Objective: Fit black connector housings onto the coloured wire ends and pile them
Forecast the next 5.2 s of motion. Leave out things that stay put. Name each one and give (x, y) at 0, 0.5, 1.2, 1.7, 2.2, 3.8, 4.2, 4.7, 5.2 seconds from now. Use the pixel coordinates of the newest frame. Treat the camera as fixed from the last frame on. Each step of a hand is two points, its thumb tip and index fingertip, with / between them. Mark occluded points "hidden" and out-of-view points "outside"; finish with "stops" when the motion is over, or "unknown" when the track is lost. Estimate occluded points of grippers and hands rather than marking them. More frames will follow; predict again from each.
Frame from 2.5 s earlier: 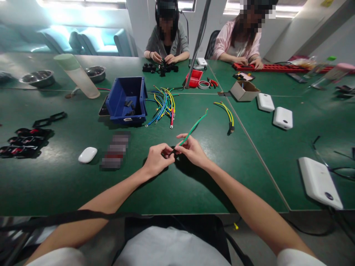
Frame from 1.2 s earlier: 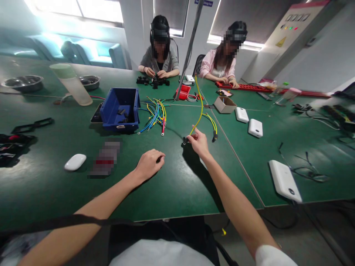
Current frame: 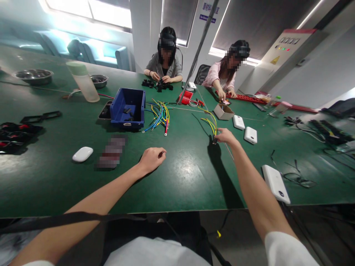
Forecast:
left hand: (164, 154)/(166, 154) (164, 154)/(166, 155) (164, 155)/(166, 155) (164, 155)/(166, 155) (164, 154)/(166, 154) (140, 117)/(136, 117) (135, 116)/(133, 115) (133, 119)/(132, 117) (133, 114)/(131, 114)
right hand: (216, 138)/(216, 132) (215, 138)/(215, 133) (215, 138)/(216, 135) (216, 133)/(217, 132) (192, 130)/(190, 130) (192, 132)/(190, 133) stops

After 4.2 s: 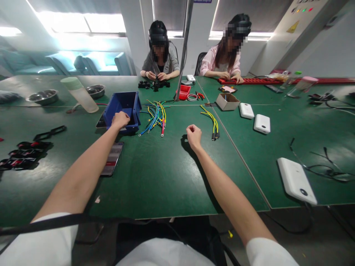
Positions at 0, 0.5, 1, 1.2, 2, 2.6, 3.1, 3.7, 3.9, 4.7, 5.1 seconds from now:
left hand: (130, 121)/(129, 120) (129, 124)/(128, 121) (127, 119)/(126, 119) (122, 114)/(121, 113) (132, 120)/(131, 119) (122, 115)/(120, 113) unknown
right hand: (188, 130)/(187, 131) (188, 129)/(187, 130) (189, 130)/(187, 131) (188, 130)/(187, 131) (188, 130)/(186, 131) (188, 130)/(187, 131) (188, 130)/(187, 131) (187, 130)/(186, 131) (186, 130)/(185, 130) (167, 125)/(168, 127) (160, 129)/(165, 131)

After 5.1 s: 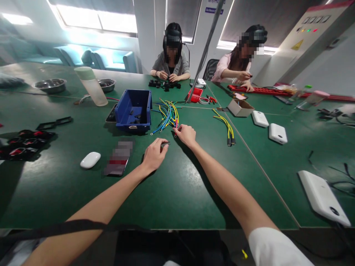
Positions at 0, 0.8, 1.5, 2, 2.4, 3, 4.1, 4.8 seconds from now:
short red wire: (177, 126) (187, 122) (191, 125) (197, 136) (197, 144) (195, 144) (190, 147) (190, 147)
right hand: (174, 129)/(179, 132) (185, 125)/(184, 127) (186, 123)/(188, 126) (200, 130)/(195, 136) (199, 141)/(202, 141) (202, 140)/(199, 143) (197, 145)/(196, 146) (197, 146)/(195, 147)

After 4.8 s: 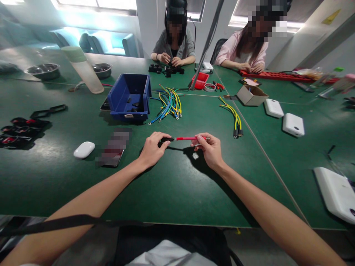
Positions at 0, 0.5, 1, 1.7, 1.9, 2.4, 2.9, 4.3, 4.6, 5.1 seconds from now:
black connector sleeve: (167, 139) (167, 139) (167, 140) (169, 141) (170, 141) (170, 142) (172, 143) (176, 141) stops
left hand: (169, 142)/(172, 139) (169, 141)/(172, 139) (169, 142)/(172, 139) (170, 142)/(173, 140) (171, 143)/(174, 140) (172, 144)/(175, 140) (174, 146)/(176, 141) stops

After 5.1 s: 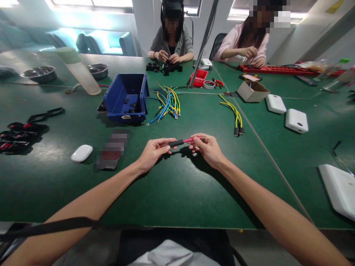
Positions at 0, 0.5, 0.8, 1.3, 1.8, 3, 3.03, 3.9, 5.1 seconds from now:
short red wire: (186, 140) (186, 141) (185, 141) (186, 142) (186, 142) (189, 145) (189, 145) (193, 143) (190, 141)
black connector sleeve: (176, 143) (176, 144) (177, 144) (178, 144) (177, 144) (181, 151) stops
left hand: (173, 148)/(176, 140) (174, 150)/(178, 141) (174, 150)/(178, 141) (174, 151)/(178, 141) (174, 149)/(178, 142) (174, 160)/(182, 152) (174, 161)/(183, 152) (181, 156)/(177, 154) (183, 159)/(182, 156)
right hand: (193, 138)/(191, 138) (193, 139)/(190, 138) (193, 138)/(190, 138) (194, 138)/(191, 139) (193, 138)/(190, 138) (183, 145)/(182, 143) (182, 146)/(182, 143) (184, 148)/(184, 140) (185, 146)/(184, 136)

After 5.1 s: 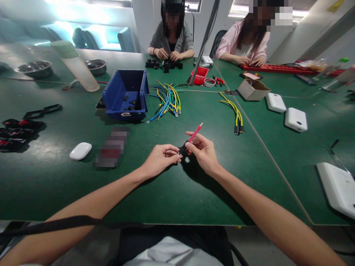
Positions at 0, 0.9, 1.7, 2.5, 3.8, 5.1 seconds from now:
short red wire: (191, 139) (191, 139) (217, 118) (239, 99) (241, 116) (238, 120)
black connector sleeve: (184, 149) (184, 149) (210, 128) (238, 112) (242, 125) (242, 127)
left hand: (184, 157)/(182, 154) (184, 157)/(180, 155) (176, 153)/(177, 153) (174, 153)/(176, 153) (174, 155)/(177, 154) (174, 156)/(177, 156)
right hand: (186, 144)/(185, 134) (185, 145)/(187, 135) (210, 125)/(215, 111) (237, 107)/(237, 97) (241, 121)/(241, 116) (239, 123)/(240, 118)

